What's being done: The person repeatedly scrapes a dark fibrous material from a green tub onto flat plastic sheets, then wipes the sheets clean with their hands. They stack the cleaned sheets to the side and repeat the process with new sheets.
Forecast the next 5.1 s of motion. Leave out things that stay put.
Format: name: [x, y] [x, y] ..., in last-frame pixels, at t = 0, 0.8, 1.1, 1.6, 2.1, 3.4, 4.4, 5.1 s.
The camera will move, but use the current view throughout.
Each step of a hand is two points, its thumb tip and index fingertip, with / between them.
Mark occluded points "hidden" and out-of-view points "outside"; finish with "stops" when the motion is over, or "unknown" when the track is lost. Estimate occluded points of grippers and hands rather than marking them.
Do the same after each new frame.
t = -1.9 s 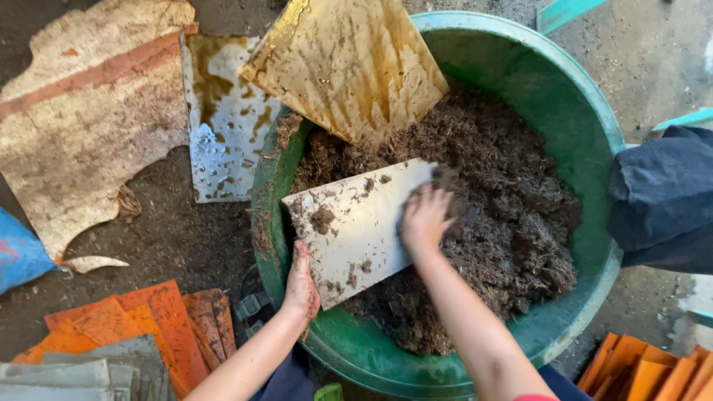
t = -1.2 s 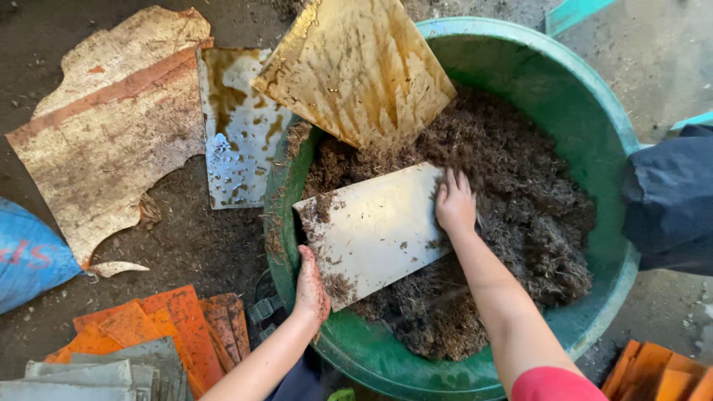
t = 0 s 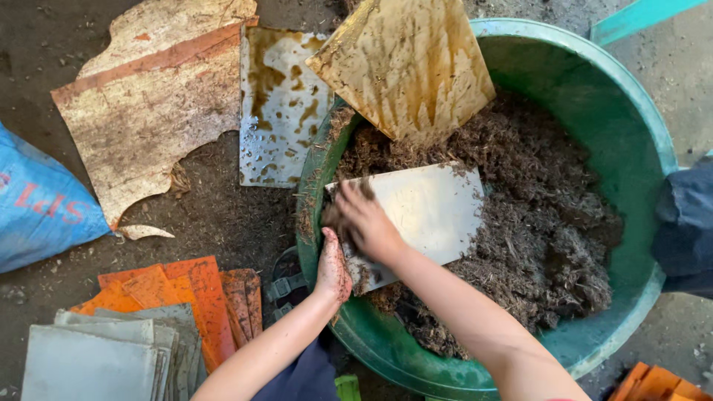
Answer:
pale gray plastic sheet: [410, 221] [415, 226] [405, 225] [455, 183] [435, 230] outside [97, 346] [97, 346]
yellowish oil-stained plastic sheet: [403, 65] [403, 65] [403, 65] [403, 65] [403, 65] [403, 65] [423, 63] [283, 92]
handful of dark fibrous material: [345, 212] [358, 201] [439, 217] hidden hidden hidden hidden [351, 197]
left hand: [323, 230]/[335, 226] [326, 232]/[345, 224] [335, 232]/[350, 223] [410, 156]/[401, 133] [352, 105]/[348, 88] outside [366, 5]/outside [136, 169]/[118, 193]
right hand: [350, 224]/[338, 195] [345, 215]/[346, 189] [429, 222]/[433, 205] [530, 192]/[528, 158] [551, 207]/[562, 168] [537, 186]/[551, 155] [389, 175]/[437, 151] [345, 248]/[347, 216]

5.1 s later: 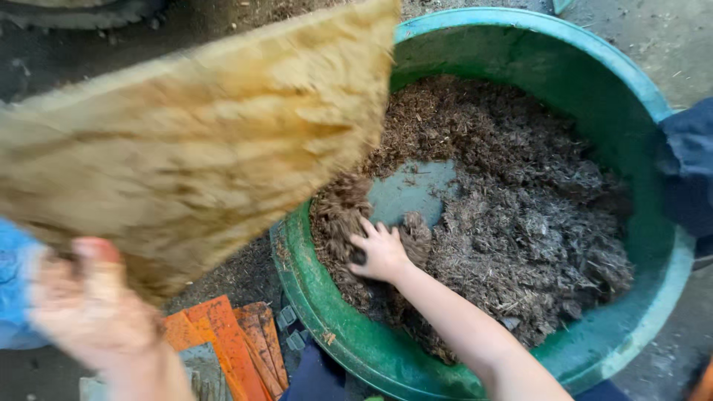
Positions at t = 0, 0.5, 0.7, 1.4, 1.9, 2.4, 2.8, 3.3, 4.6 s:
yellowish oil-stained plastic sheet: [206, 145] [365, 209] [384, 221] [382, 223] [386, 227] [386, 225] [387, 226] [388, 224] [402, 230]
handful of dark fibrous material: [351, 217] [443, 262] [423, 238] [474, 183] [401, 160] [359, 185] [485, 193] [400, 204] [357, 265]
left hand: [103, 237]/[95, 260] [306, 228]/[308, 222] [333, 236]/[326, 231] [334, 243]/[318, 237] [337, 248]/[322, 243] [332, 247]/[317, 243] [332, 249]/[319, 245] [334, 244]/[331, 236] [327, 250]/[342, 239]
right hand: [354, 269]/[352, 237] [448, 288]/[435, 258] [411, 252]/[411, 218] [462, 186]/[489, 169] [392, 170]/[399, 157] [355, 186]/[355, 177] [471, 193]/[486, 188] [399, 208]/[401, 202] [359, 280]/[354, 267]

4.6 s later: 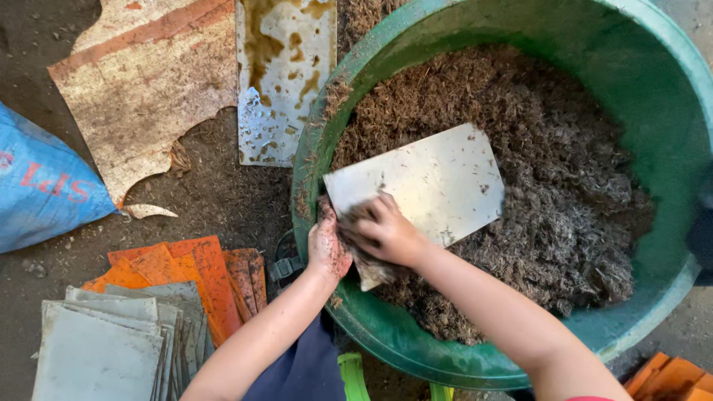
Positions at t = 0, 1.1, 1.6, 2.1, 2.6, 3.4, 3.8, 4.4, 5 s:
yellowish oil-stained plastic sheet: [414, 200] [413, 203] [400, 207] [408, 194] [406, 207] [485, 124] [397, 150] [392, 172] [388, 176]
handful of dark fibrous material: [362, 228] [454, 222] [428, 158] [371, 234] [435, 141] [509, 194] [518, 203] [389, 177] [418, 180]
left hand: [329, 206]/[346, 197] [337, 209]/[347, 206] [329, 213]/[338, 207] [333, 208]/[342, 205] [348, 229]/[331, 210] [376, 172]/[384, 161] [324, 183]/[328, 168] [343, 200]/[333, 179] [345, 207]/[332, 188]
right hand: [360, 243]/[359, 230] [446, 215]/[454, 212] [418, 157]/[424, 154] [375, 244]/[375, 230] [442, 141]/[442, 138] [505, 187]/[531, 156] [495, 229]/[514, 189] [372, 203]/[413, 150] [407, 188]/[412, 162]

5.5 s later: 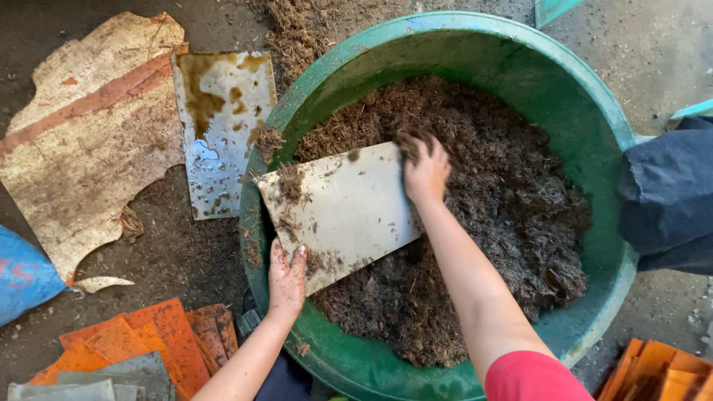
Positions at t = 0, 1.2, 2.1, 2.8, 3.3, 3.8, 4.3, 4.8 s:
yellowish oil-stained plastic sheet: [340, 214] [365, 203] [369, 204] [373, 204] [368, 208] [365, 210] stops
handful of dark fibrous material: [417, 149] [446, 210] [344, 185] [289, 183] [335, 178] [326, 246] [365, 213] hidden
left hand: [302, 250]/[281, 234] [288, 234]/[308, 218] [309, 232]/[304, 214] [307, 237]/[303, 220] [302, 235]/[313, 229] [290, 235]/[316, 226] stops
right hand: [410, 161]/[414, 138] [450, 213]/[460, 187] [335, 193]/[324, 174] [293, 202]/[279, 186] [339, 177]/[341, 156] [324, 263]/[316, 238] [365, 212]/[376, 189] [416, 217]/[409, 205]

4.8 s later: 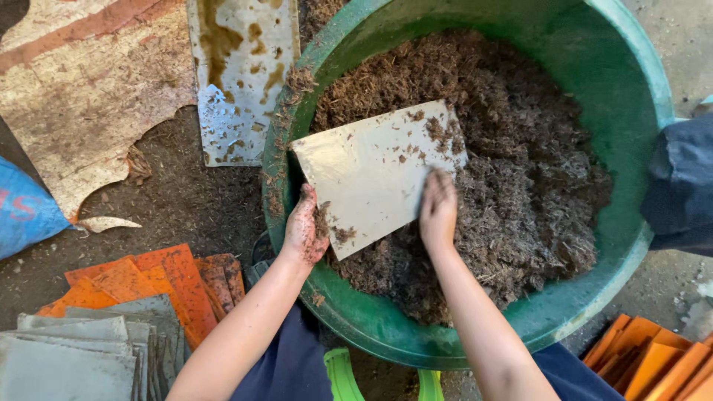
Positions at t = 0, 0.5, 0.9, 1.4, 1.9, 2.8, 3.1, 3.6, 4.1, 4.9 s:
yellowish oil-stained plastic sheet: [379, 175] [369, 178] [379, 155] [402, 168] [371, 177] [379, 177] [372, 178] [382, 172] [393, 143] [379, 162]
handful of dark fibrous material: hidden hidden hidden hidden [430, 215] [343, 145] [466, 133] [367, 114] [393, 117] [453, 126]
left hand: [304, 188]/[324, 185] [313, 198]/[307, 189] [322, 165]/[321, 155] [331, 177]/[355, 176] [316, 201]/[294, 180] [327, 202]/[303, 180] [324, 200]/[302, 185] [336, 188]/[322, 168] [349, 126]/[323, 103] [311, 125]/[333, 99]
right hand: [430, 183]/[423, 170] [414, 120]/[413, 109] [451, 224]/[458, 189] [444, 269]/[434, 216] [430, 245]/[436, 193] [332, 154]/[319, 131] [451, 145]/[458, 125] [346, 121]/[346, 99] [436, 183]/[458, 154] [437, 147]/[441, 108]

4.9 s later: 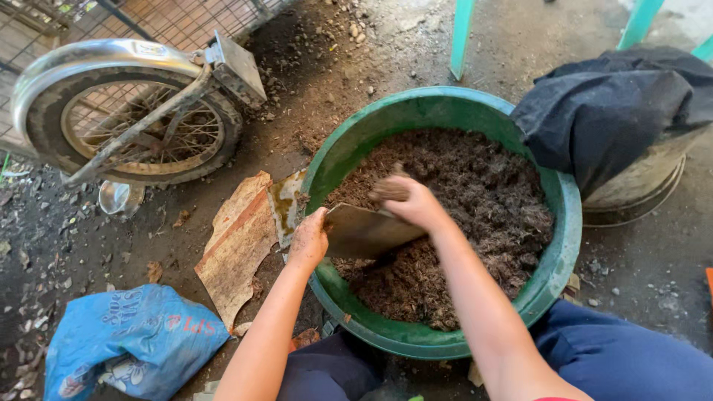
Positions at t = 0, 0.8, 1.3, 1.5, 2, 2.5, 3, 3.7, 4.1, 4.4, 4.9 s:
yellowish oil-stained plastic sheet: [370, 231] [365, 232] [412, 220] [402, 227] [376, 229] [392, 237] [351, 210] [301, 189] [198, 268] outside outside
handful of dark fibrous material: [389, 189] [450, 213] [409, 150] [363, 177] [435, 177] [438, 234] [434, 193] hidden hidden hidden hidden
left hand: [321, 225]/[326, 208] [304, 219]/[303, 213] [344, 246]/[334, 219] [369, 221]/[359, 196] [338, 214]/[333, 201] [389, 219]/[386, 216] [300, 206]/[291, 202] [226, 210]/[219, 211] [139, 325]/[146, 329] outside [209, 380]/[182, 383]
right hand: [384, 204]/[379, 185] [455, 201]/[450, 195] [401, 158]/[412, 146] [356, 185]/[360, 165] [432, 169]/[429, 166] [439, 211]/[428, 212] [426, 187]/[428, 182] [423, 218]/[421, 185] [462, 188]/[449, 171] [464, 200]/[456, 170] [469, 257]/[448, 234]

